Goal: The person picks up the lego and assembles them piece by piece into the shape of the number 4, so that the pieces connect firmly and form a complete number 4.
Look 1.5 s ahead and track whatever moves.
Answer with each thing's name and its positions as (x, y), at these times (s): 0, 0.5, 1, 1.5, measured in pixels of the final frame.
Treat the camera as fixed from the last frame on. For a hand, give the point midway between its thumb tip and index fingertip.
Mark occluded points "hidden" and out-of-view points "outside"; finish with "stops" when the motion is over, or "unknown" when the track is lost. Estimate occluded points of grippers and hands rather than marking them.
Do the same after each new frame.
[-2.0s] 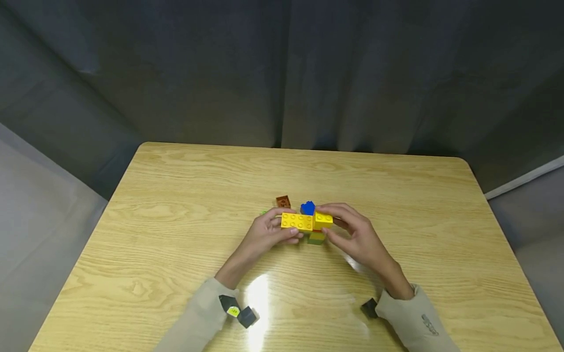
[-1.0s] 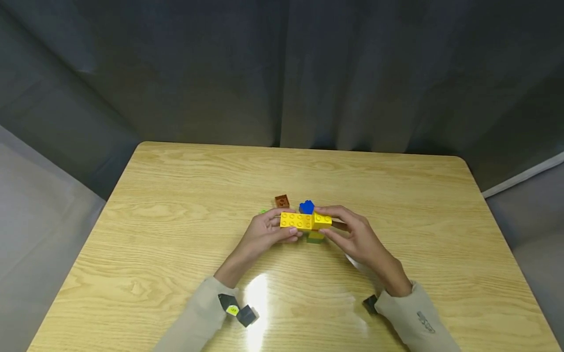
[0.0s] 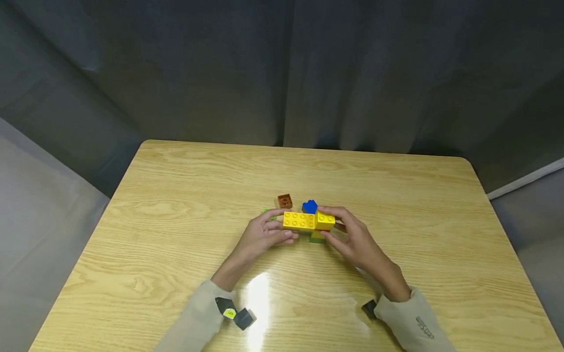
left hand: (297, 221) (284, 223) (274, 209) (305, 201)

